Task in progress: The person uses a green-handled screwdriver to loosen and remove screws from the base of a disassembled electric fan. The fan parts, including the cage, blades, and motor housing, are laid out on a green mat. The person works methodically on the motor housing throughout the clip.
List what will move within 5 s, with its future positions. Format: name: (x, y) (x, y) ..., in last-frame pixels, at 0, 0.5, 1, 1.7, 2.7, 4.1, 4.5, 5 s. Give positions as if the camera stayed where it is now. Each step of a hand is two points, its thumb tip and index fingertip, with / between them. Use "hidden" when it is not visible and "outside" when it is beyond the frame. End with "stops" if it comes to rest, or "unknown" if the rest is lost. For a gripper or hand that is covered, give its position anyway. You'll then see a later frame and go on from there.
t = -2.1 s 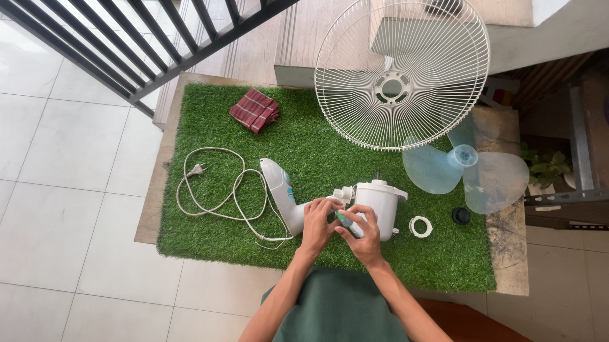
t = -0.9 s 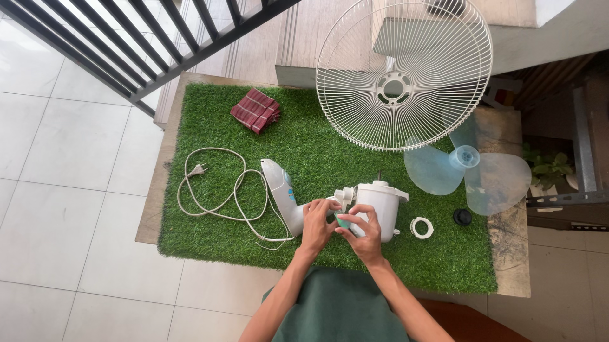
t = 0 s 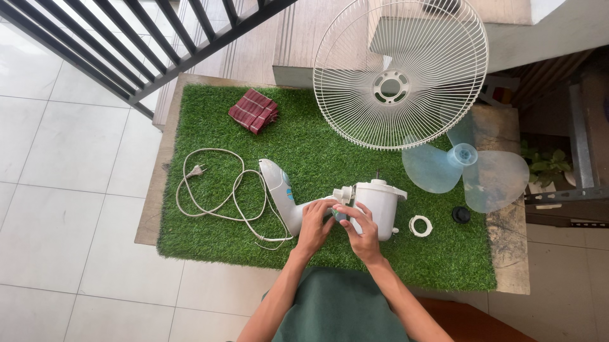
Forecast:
left hand: (336, 218)/(336, 204) (338, 220)/(334, 207) (336, 222)/(340, 204) (333, 219)/(331, 207) (336, 218)/(337, 202) (328, 194)/(325, 198) (334, 187)/(331, 193) (333, 184)/(330, 192)

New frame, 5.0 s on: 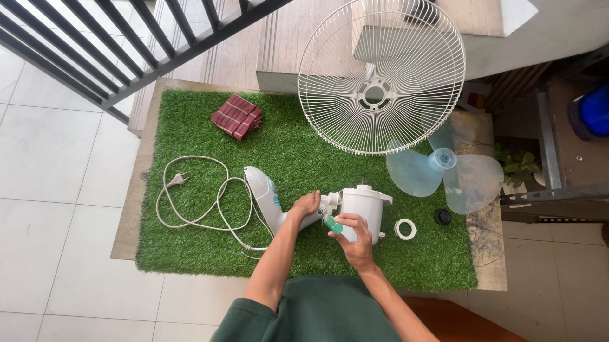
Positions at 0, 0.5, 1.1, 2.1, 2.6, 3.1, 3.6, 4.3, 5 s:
left hand: (320, 189)/(317, 197) (319, 190)/(316, 198) (319, 218)/(324, 207) (321, 216)/(320, 210) (322, 214)/(318, 209) (322, 213)/(319, 205) (323, 216)/(326, 206) (330, 223)/(329, 207) (326, 217)/(322, 208)
right hand: (328, 235)/(336, 220) (334, 230)/(335, 216) (338, 227)/(337, 217) (331, 228)/(336, 218) (332, 229)/(338, 219) (332, 230)/(338, 222) (336, 226)/(337, 218) (333, 225)/(331, 213) (326, 213)/(321, 209)

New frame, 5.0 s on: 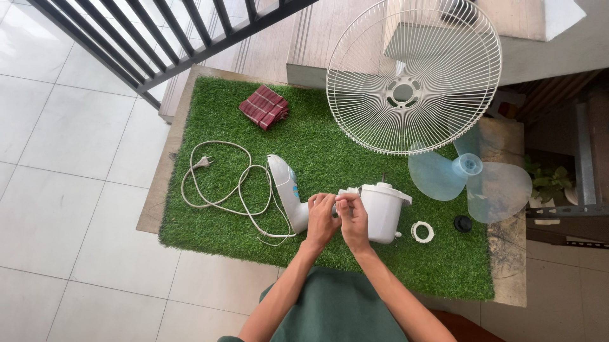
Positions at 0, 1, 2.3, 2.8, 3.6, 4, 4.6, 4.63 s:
left hand: (341, 209)/(338, 199) (340, 218)/(341, 209) stops
right hand: (342, 203)/(337, 199) (335, 198)/(329, 197) (340, 216)/(349, 205) (346, 215)/(349, 199) (334, 222)/(348, 210) (340, 218)/(345, 206) (334, 225)/(348, 203) (334, 224)/(348, 204)

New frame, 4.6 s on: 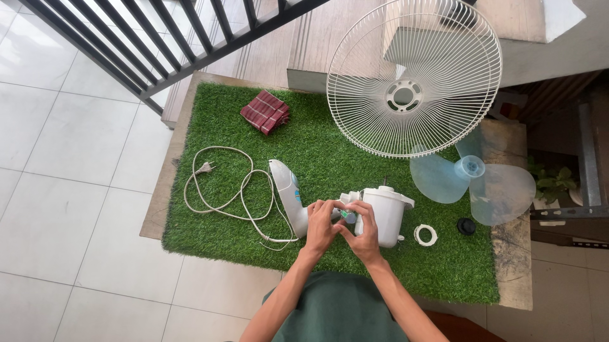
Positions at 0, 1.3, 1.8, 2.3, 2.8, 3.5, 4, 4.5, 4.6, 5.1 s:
right hand: (335, 227)/(349, 206) (341, 222)/(344, 202) (336, 223)/(351, 210) (339, 221)/(343, 207) (344, 223)/(348, 206) (335, 229)/(346, 210) (339, 224)/(353, 211) (339, 222)/(356, 210) (340, 221)/(355, 210) (354, 213)/(355, 201)

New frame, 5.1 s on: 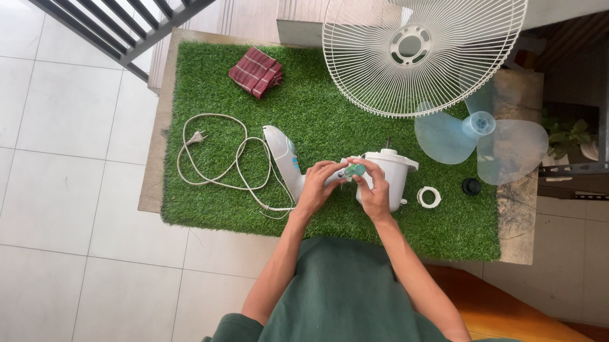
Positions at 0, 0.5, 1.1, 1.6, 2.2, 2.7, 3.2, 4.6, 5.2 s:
green-handled screwdriver: (354, 171) (355, 167) (353, 172) (354, 173) (353, 172) (352, 178) (350, 184) (360, 192) (357, 191)
left hand: (344, 182)/(344, 163) (348, 180)/(346, 166) (348, 186)/(353, 164) (350, 184)/(349, 169) (349, 183)/(351, 163) (349, 185)/(350, 169) (348, 189)/(344, 175) (350, 182)/(360, 191) (346, 190)/(343, 179)
right hand: (352, 176)/(354, 163) (361, 171)/(354, 153) (348, 180)/(360, 166) (358, 179)/(354, 163) (351, 179)/(362, 167) (357, 185)/(359, 172) (349, 196)/(358, 182) (351, 203)/(362, 190) (353, 201)/(362, 190)

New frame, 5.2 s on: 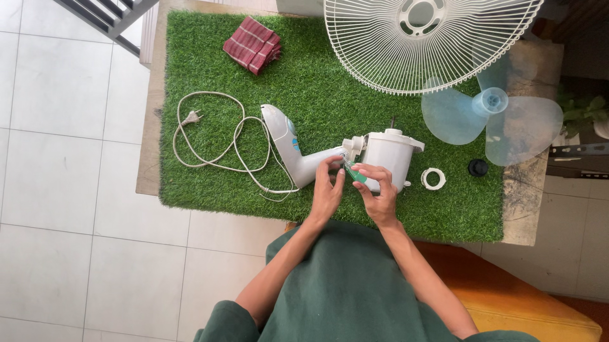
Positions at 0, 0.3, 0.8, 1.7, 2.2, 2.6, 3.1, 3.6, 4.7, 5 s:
green-handled screwdriver: (356, 173) (354, 168) (354, 168) (355, 167) (356, 166) (358, 165) (356, 164) (357, 162) (348, 166) (364, 158)
left hand: (345, 171)/(342, 159) (352, 177)/(352, 156) (355, 173)/(349, 159) (350, 176)/(354, 158) (349, 170)/(353, 152) (345, 166)/(344, 150) (340, 162)/(340, 152) stops
right hand: (352, 183)/(361, 172) (355, 175)/(356, 162) (359, 173)/(353, 163) (364, 154)/(354, 171) (342, 171)/(358, 157) (348, 170)/(360, 159) (349, 170)/(353, 157) (354, 169)/(364, 156) (351, 172)/(351, 157) (373, 164)/(376, 148)

